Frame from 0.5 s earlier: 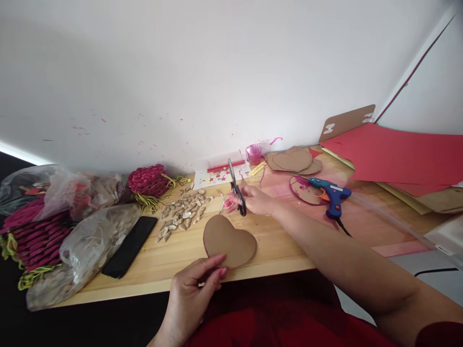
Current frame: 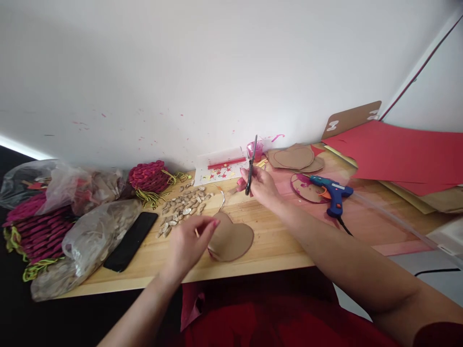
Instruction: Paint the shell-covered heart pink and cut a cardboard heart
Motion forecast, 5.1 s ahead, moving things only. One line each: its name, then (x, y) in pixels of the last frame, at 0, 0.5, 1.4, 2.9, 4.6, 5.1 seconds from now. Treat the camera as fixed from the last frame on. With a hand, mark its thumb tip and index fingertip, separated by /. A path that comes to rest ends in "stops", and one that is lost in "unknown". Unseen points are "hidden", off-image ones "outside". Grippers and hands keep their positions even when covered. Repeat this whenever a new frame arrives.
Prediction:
black-handled scissors: (251, 168) (258, 163) (271, 153) (286, 146) (251, 170) (250, 172)
thin cardboard offcut strip: (223, 199) (225, 188) (250, 182) (227, 160) hidden hidden
wide curved cardboard offcut: (241, 185) (246, 182) (254, 178) (226, 166) hidden hidden
left hand: (218, 223)/(217, 225) (218, 191)/(219, 193) (250, 185)/(249, 183) (240, 174)/(233, 177) unknown

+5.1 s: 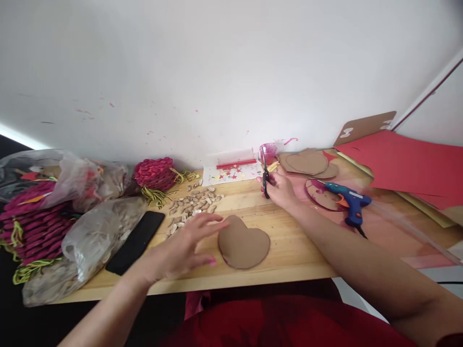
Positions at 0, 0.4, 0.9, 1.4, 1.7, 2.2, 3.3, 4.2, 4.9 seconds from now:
brown cardboard heart: (243, 245) (251, 240) (255, 237) (259, 237) (258, 236) (261, 236) (264, 205) (255, 198) (255, 198)
black-handled scissors: (265, 175) (262, 177) (266, 181) (288, 172) (291, 170) (289, 169) (285, 169) (285, 167) (284, 165)
left hand: (216, 253)/(227, 222) (247, 269)/(251, 231) (251, 258)/(246, 220) (253, 258)/(249, 227) (250, 254)/(248, 229) (255, 256)/(250, 227) (266, 219)/(260, 201) (173, 176)/(175, 179) (167, 155)/(172, 157)
right hand: (255, 179)/(260, 182) (253, 182)/(260, 186) (269, 185)/(273, 185) (291, 177)/(296, 176) (296, 175)/(303, 168) (290, 173)/(294, 171) (288, 175)/(292, 171) (280, 175)/(281, 174) (276, 178)/(277, 179)

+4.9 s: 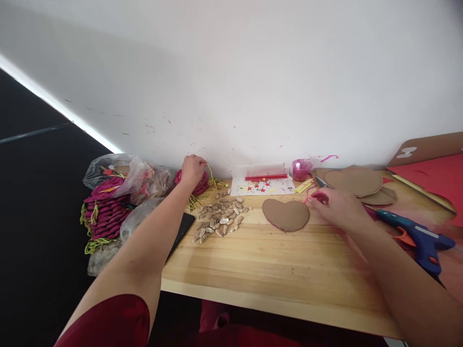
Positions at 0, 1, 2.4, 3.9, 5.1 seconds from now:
black-handled scissors: (320, 183) (330, 196) stops
yellow-green paper cord: hidden (260, 216) (251, 212) (255, 205) (257, 199)
left hand: (204, 164)/(207, 166) (270, 205)/(270, 185) (250, 189)/(254, 201) (259, 201)/(257, 212) (258, 205)/(255, 212)
right hand: (311, 197)/(311, 198) (276, 203)/(270, 179) (250, 201)/(253, 207) (256, 192)/(263, 202) (259, 188)/(263, 199)

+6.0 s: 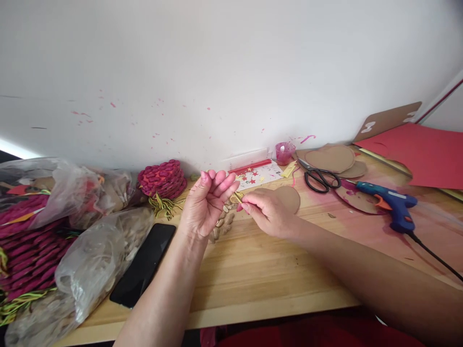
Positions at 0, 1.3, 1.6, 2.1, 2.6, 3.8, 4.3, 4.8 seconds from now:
yellow-green paper cord: (237, 198) (219, 194) (192, 170) (199, 175) (204, 179) (183, 163) (181, 165) (178, 165)
left hand: (206, 166)/(213, 175) (180, 151)/(187, 159) (163, 139)/(172, 147) (202, 166)/(204, 171) (206, 172)/(210, 177) (156, 151)/(161, 159) (147, 151)/(152, 157) (131, 151)/(135, 156)
right hand: (243, 203)/(245, 214) (198, 174)/(210, 187) (193, 173)/(201, 185) (200, 175)/(208, 185) (201, 165)/(213, 174) (201, 166)/(198, 169) (201, 168)/(205, 173) (217, 171)/(216, 174)

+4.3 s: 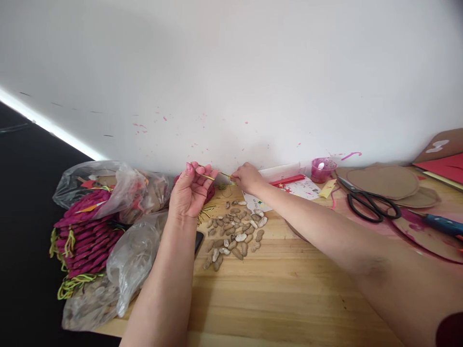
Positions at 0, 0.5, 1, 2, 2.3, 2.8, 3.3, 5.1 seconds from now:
black-handled scissors: (366, 202) (366, 202) (366, 202) (361, 194) (360, 197) (356, 203) (298, 234) (322, 223)
yellow-green paper cord: (215, 174) (212, 174) (213, 182) (235, 192) (237, 192) (243, 197) (253, 206) (250, 207)
left hand: (191, 161)/(194, 167) (177, 160)/(180, 165) (198, 162)/(200, 169) (226, 176)/(230, 178) (234, 178)/(238, 181) (242, 184)/(246, 186) (256, 196)/(259, 197) (249, 191)/(248, 194)
right hand: (231, 178)/(233, 183) (246, 182)/(243, 185) (217, 185)/(215, 182) (348, 204)/(355, 210) (358, 204)/(377, 212) (342, 208)/(345, 205) (287, 243)/(302, 238) (310, 228)/(342, 232)

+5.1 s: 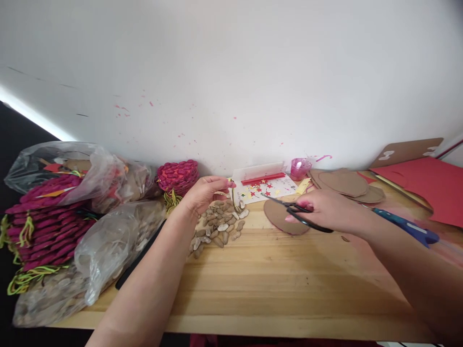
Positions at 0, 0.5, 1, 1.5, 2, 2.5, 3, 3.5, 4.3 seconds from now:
black-handled scissors: (295, 211) (339, 200) (322, 193) (317, 192) (316, 191) (348, 206) stops
yellow-green paper cord: (234, 198) (220, 191) (189, 192) (178, 195) (213, 204) (272, 219) (278, 221) (280, 210) (281, 211)
left hand: (234, 182)/(233, 185) (218, 172)/(218, 176) (197, 168)/(197, 171) (172, 195)/(170, 200) (178, 170)/(179, 180) (276, 192)/(283, 198) (275, 196)/(279, 194) (281, 205)/(277, 213) (284, 211)/(282, 215)
right hand: (286, 216)/(311, 220) (336, 201)/(355, 218) (320, 201)/(332, 210) (309, 203)/(317, 210) (308, 199)/(310, 201) (274, 203)/(274, 215) (274, 211)/(281, 224) (283, 197)/(277, 207) (284, 195)/(279, 206)

